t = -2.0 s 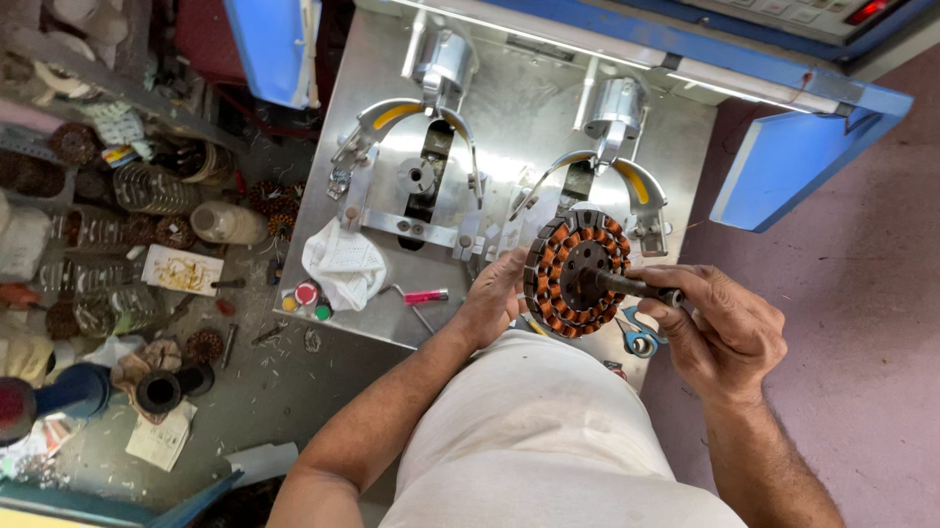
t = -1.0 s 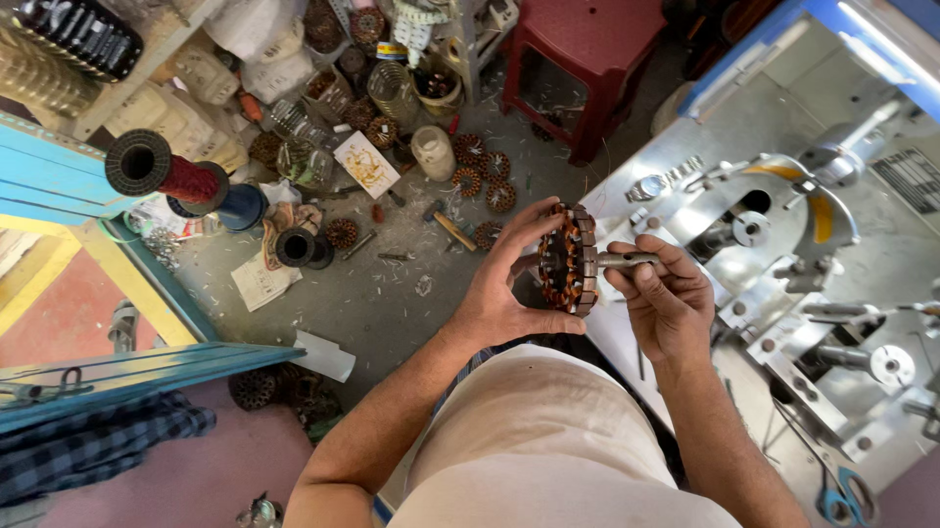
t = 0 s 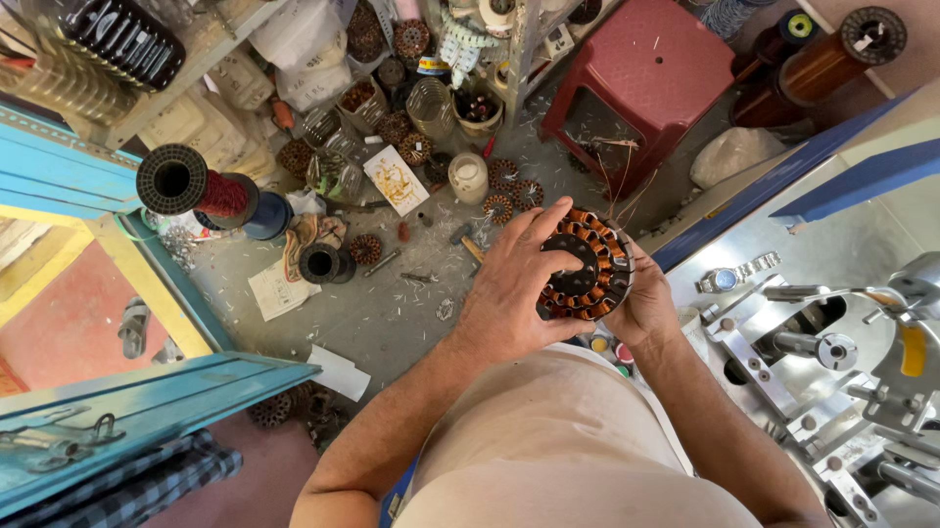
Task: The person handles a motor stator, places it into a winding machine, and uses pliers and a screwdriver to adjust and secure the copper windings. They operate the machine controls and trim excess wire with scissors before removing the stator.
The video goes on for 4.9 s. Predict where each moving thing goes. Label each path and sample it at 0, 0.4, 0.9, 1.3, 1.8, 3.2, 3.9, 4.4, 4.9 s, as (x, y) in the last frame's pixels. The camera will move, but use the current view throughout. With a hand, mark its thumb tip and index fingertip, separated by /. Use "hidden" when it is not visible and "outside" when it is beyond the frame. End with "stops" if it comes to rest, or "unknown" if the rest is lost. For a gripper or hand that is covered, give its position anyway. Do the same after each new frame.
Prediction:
copper-wound stator with dark shaft: (582, 267) (585, 207) (557, 153) (551, 156) (550, 170) (542, 181) (537, 180) (532, 184) (529, 181)
left hand: (590, 331)/(578, 262) (581, 267)/(597, 202) (564, 163)/(560, 154) (557, 153)/(550, 156) (549, 168)/(540, 168) (538, 196)/(522, 183) (529, 188)/(516, 184) (519, 193)/(508, 183) (515, 192)/(507, 185)
right hand: (609, 255)/(598, 223) (615, 205)/(599, 185) (583, 168)/(584, 141) (593, 175)/(605, 150) (601, 182)/(613, 159) (595, 182)/(597, 163) (592, 184)/(596, 164) stops

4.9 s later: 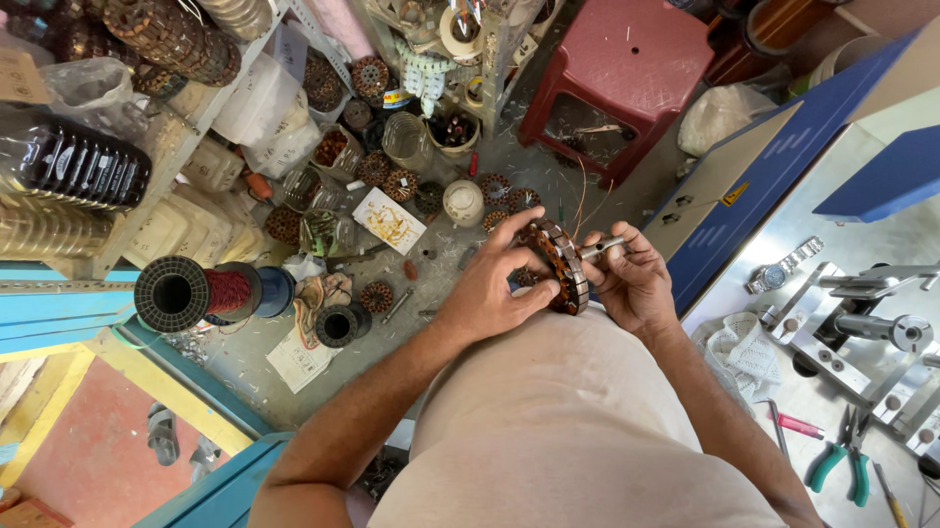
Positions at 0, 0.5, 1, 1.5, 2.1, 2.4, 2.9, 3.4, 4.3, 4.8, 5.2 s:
copper-wound stator with dark shaft: (558, 265) (551, 267) (556, 264) (579, 208) outside outside outside outside hidden hidden hidden
copper-wound stator with silver shaft: (378, 296) (378, 296) (378, 296) (378, 296) (378, 296) (378, 296) (378, 296) (378, 296) (378, 296) (378, 296) (300, 284)
left hand: (551, 291)/(540, 283) (526, 291)/(504, 290) (488, 288)/(482, 280) (459, 297)/(467, 275) (456, 323)/(450, 297) (476, 321)/(466, 301) (486, 331)/(471, 322) (482, 345)/(481, 339) (477, 430)/(460, 421) (431, 434)/(397, 421) (385, 430)/(381, 419)
right hand: (614, 248)/(615, 230) (611, 251)/(611, 230) (621, 248)/(622, 228) (611, 193)/(603, 177) outside outside outside outside (441, 352)/(441, 347) (368, 304)/(378, 309) (349, 279)/(359, 292)

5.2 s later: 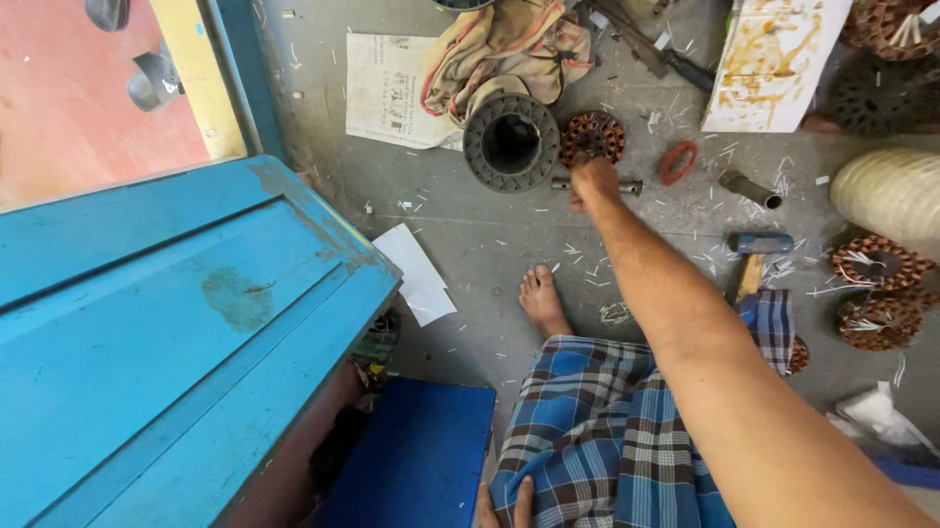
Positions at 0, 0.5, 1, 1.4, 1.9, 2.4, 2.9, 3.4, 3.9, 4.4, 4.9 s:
copper-wound stator with silver shaft: (592, 139) (718, 253) hidden hidden hidden hidden hidden hidden hidden hidden hidden
left hand: (525, 480)/(527, 454) (580, 525)/(535, 457) unknown
right hand: (578, 150)/(573, 179) (711, 268)/(693, 301) unknown

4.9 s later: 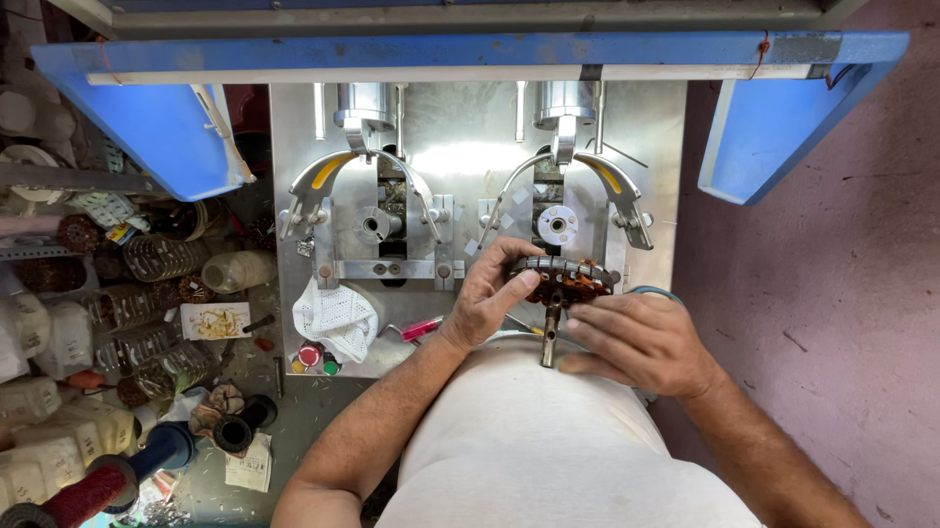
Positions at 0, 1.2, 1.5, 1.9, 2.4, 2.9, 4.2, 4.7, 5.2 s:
copper-wound stator with silver shaft: (561, 280) (577, 293) (576, 281) (569, 269) (567, 245) (566, 237) (554, 335) (521, 399) (419, 430)
left hand: (532, 277)/(538, 257) (544, 314)/(557, 291) (545, 297)/(554, 273) (554, 253)/(554, 238) (535, 222)/(542, 193) (536, 222)/(541, 187) (534, 331)/(538, 269) (504, 404)/(511, 342) (394, 429)/(406, 394)
right hand: (572, 359)/(577, 329) (631, 276)/(623, 256) (660, 264)/(648, 235) (599, 268)/(606, 240) (598, 219)/(602, 202) (596, 212)/(600, 196) (598, 339)/(604, 319) (568, 400)/(576, 379) (515, 395)/(515, 379)

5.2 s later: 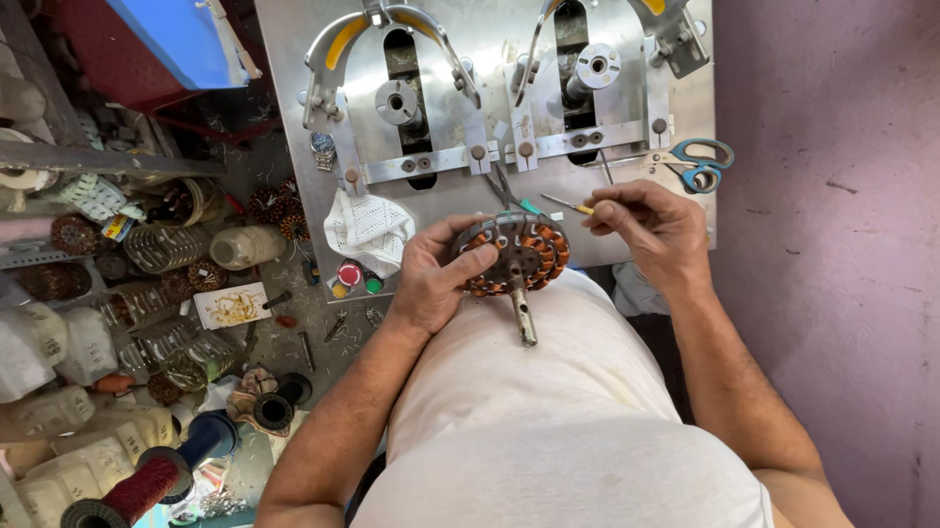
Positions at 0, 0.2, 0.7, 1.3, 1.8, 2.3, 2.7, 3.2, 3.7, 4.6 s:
copper-wound stator with silver shaft: (510, 254) (448, 272) (423, 290) (439, 273) (440, 255) (439, 246) (437, 242) (441, 242) (433, 242) (429, 242)
green-handled pliers: (511, 198) (511, 198) (521, 231) (591, 271) (538, 293) (517, 276) (521, 272) (525, 275) (541, 284) (566, 239)
left hand: (485, 253)/(488, 224) (423, 280)/(418, 247) (416, 292)/(414, 264) (437, 276)/(434, 247) (439, 262)/(435, 233) (440, 254)/(435, 226) (439, 252)/(434, 224) (443, 253)/(436, 225) (436, 253)/(429, 223) (405, 236)/(404, 210)
right hand: (601, 211)/(598, 198) (539, 243)/(557, 236) (530, 249)/(549, 248) (627, 279)/(601, 279) (551, 317)/(566, 324) (524, 289)/(550, 307) (527, 283)/(553, 303) (533, 277)/(559, 310) (571, 263)/(591, 311) (561, 260)/(578, 247)

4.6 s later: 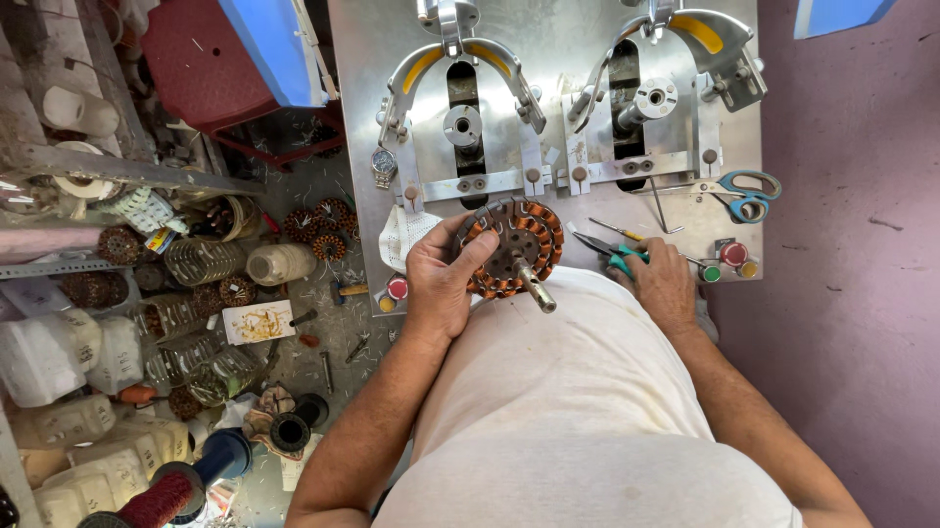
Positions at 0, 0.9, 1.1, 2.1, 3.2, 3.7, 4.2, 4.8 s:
copper-wound stator with silver shaft: (508, 248) (659, 172) (679, 138) (674, 85) (676, 84) (670, 89) (676, 88) (685, 83)
green-handled pliers: (617, 255) (679, 224) hidden hidden hidden hidden hidden hidden
left hand: (487, 241)/(484, 217) (640, 156)/(638, 138) (668, 120)/(666, 98) (632, 113)/(646, 74) (624, 110)/(626, 114) (613, 128)/(612, 132) (649, 122)/(622, 135) (657, 110)/(677, 54)
right hand: (612, 276)/(628, 264) (679, 216)/(684, 180) (704, 176)/(706, 140) (686, 104)/(688, 79) (690, 104)/(695, 73) (690, 109)/(697, 73) (673, 148)/(710, 88) (671, 150)/(712, 91)

